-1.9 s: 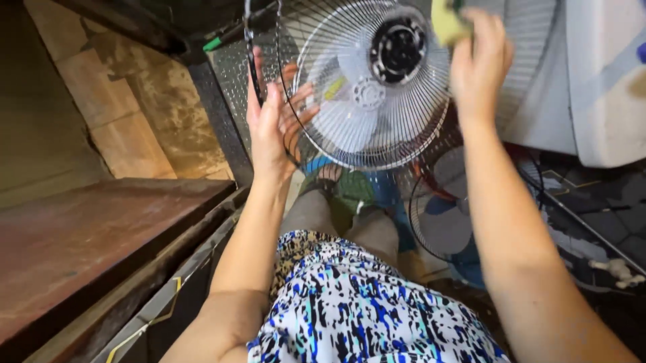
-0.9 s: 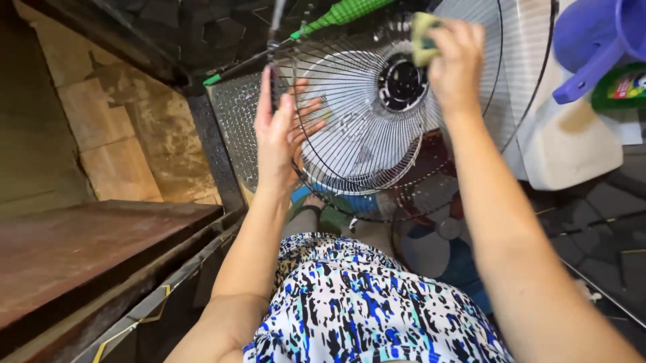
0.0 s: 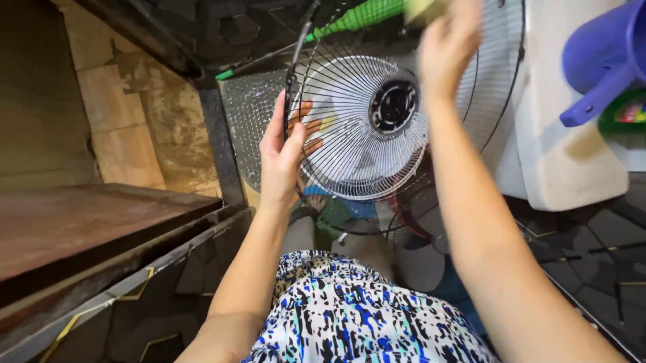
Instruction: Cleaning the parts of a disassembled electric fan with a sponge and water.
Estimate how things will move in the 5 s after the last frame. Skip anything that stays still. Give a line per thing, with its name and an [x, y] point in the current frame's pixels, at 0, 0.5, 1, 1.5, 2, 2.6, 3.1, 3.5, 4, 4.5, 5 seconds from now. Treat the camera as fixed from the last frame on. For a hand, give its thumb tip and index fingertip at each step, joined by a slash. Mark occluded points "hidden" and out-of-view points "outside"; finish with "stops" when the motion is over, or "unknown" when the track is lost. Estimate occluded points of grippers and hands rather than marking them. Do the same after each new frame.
black wire fan grille: [394, 105] [394, 101] [402, 86] [392, 91] [382, 71] [372, 124] [393, 97] [357, 83] [369, 76] [366, 85] [362, 100]
yellow and green sponge: [425, 10] [382, 23] [479, 33] [406, 110] [428, 109] [364, 197] [392, 99] [356, 85] [394, 52] [367, 155] [378, 114]
left hand: [300, 126]/[283, 94] [291, 116]/[280, 85] [280, 110]/[270, 82] [286, 110]/[269, 82] [281, 107]/[260, 80] [308, 92]/[288, 80] [370, 176]/[343, 127] [353, 143]/[333, 94] [335, 142]/[341, 108] [330, 100]/[324, 67] [330, 106]/[328, 85]
right hand: [419, 34]/[417, 18] [406, 41]/[390, 28] [469, 54]/[458, 54] [434, 112]/[429, 105] [425, 129]/[417, 130] [366, 212]/[365, 196] [387, 87]/[401, 78] [355, 70]/[363, 66] [397, 60]/[400, 50] [381, 140]/[371, 140] [323, 136]/[323, 129]

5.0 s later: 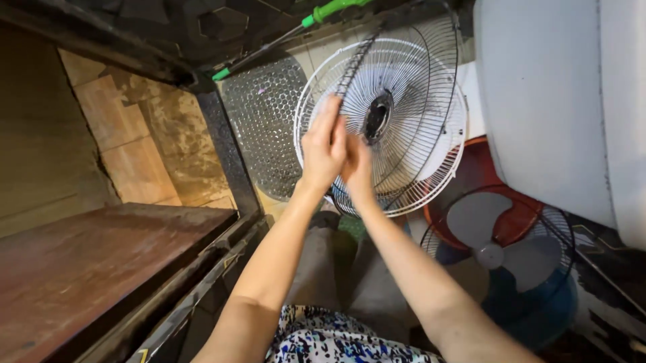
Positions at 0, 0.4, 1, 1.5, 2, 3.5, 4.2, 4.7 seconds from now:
black wire fan grille: [382, 114] [393, 122] [397, 111] [419, 105] [419, 76] [511, 110] [468, 105] [460, 108]
yellow and green sponge: [398, 117] [414, 72] [365, 104] [403, 66] [407, 105] outside stops
left hand: [343, 123]/[339, 100] [346, 131]/[347, 111] [354, 121]/[350, 118] [361, 140]/[360, 129] [382, 131]/[386, 97] [464, 100]/[515, 51] [507, 64]/[524, 50] [510, 61]/[513, 55]
right hand: [338, 149]/[337, 139] [410, 66]/[406, 68] [360, 117]/[365, 117] [401, 87]/[404, 75] [378, 119]/[378, 106] outside [637, 27]/[603, 46] [627, 62]/[615, 74]

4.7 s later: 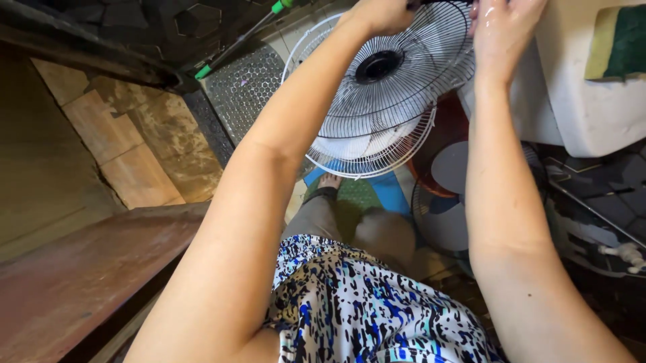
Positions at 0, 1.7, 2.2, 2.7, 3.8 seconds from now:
black wire fan grille: [380, 66] [289, 142] hidden hidden [341, 172]
purple plastic water dipper: hidden [454, 146] [442, 144] [442, 167] [454, 188]
left hand: [408, 11]/[412, 5] [293, 112]/[310, 99] unknown
right hand: outside [463, 98]/[477, 98] [458, 100]/[478, 96] [468, 138]/[496, 116] [429, 204]/[484, 200]

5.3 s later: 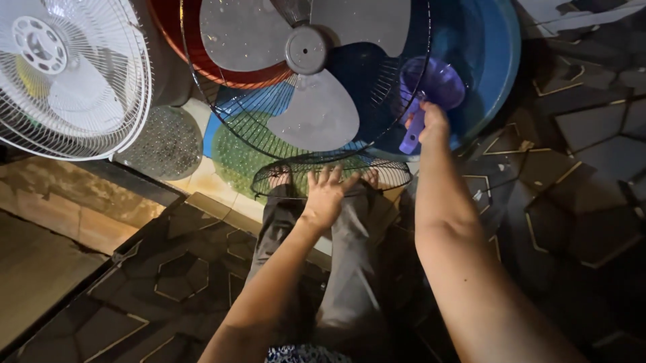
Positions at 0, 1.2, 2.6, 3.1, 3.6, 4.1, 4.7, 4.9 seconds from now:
black wire fan grille: [331, 173] [309, 179] [219, 158] [186, 183] hidden hidden [144, 113] [142, 104]
purple plastic water dipper: [431, 86] [508, 92] [169, 96] [159, 124] [113, 137] [58, 64] [128, 131] [112, 168]
left hand: [336, 194]/[357, 170] [311, 194]/[330, 167] [217, 132]/[210, 115] [181, 153]/[177, 132] unknown
right hand: [422, 99]/[416, 104] [485, 128]/[477, 125] [154, 75]/[156, 54] [107, 84]/[128, 78] [51, 104]/[109, 119] [56, 70]/[116, 93] [177, 170]/[211, 168] [157, 204]/[181, 189]

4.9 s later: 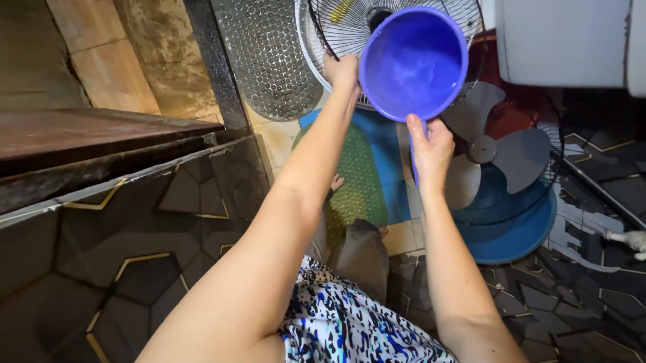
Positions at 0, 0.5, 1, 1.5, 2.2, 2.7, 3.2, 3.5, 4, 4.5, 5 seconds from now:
black wire fan grille: [382, 22] [387, 37] [388, 28] [389, 46] [367, 91] [358, 42] [338, 3] outside [353, 3] [373, 9] [374, 28]
purple plastic water dipper: [414, 64] [461, 77] [448, 43] [423, 33] [401, 51] outside outside outside outside outside outside
left hand: [349, 58]/[331, 46] [362, 74]/[328, 51] [382, 60]/[354, 65] [359, 67]/[334, 59] [308, 69]/[287, 68] outside outside outside outside outside [374, 32]/[376, 25]
right hand: [414, 115]/[418, 120] [449, 127]/[451, 132] [442, 104]/[442, 115] [425, 94]/[432, 101] [419, 101]/[427, 99] [407, 11]/[422, 11] outside outside outside outside [479, 24]/[485, 39]

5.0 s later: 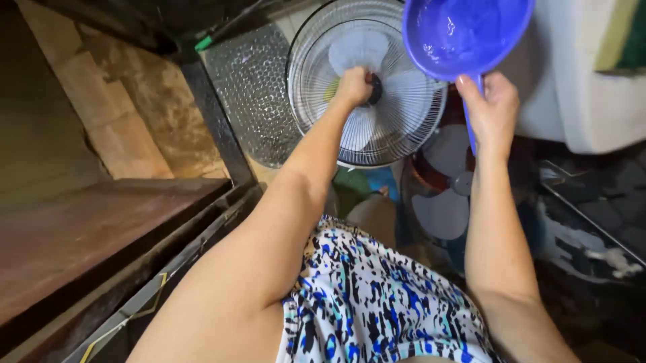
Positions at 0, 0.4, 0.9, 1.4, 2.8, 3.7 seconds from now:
black wire fan grille: [368, 89] [360, 81] [355, 80] [348, 87] [402, 93] [402, 97]
purple plastic water dipper: [467, 28] [431, 64] [429, 59] [434, 48] outside outside
left hand: [366, 84]/[367, 78] [345, 164]/[351, 153] [336, 162]/[342, 155] [341, 156]/[343, 154] outside/[385, 7] outside
right hand: [461, 78]/[470, 88] [428, 113]/[435, 120] [426, 107]/[430, 115] [434, 103]/[440, 110] outside [490, 15]/[492, 17]

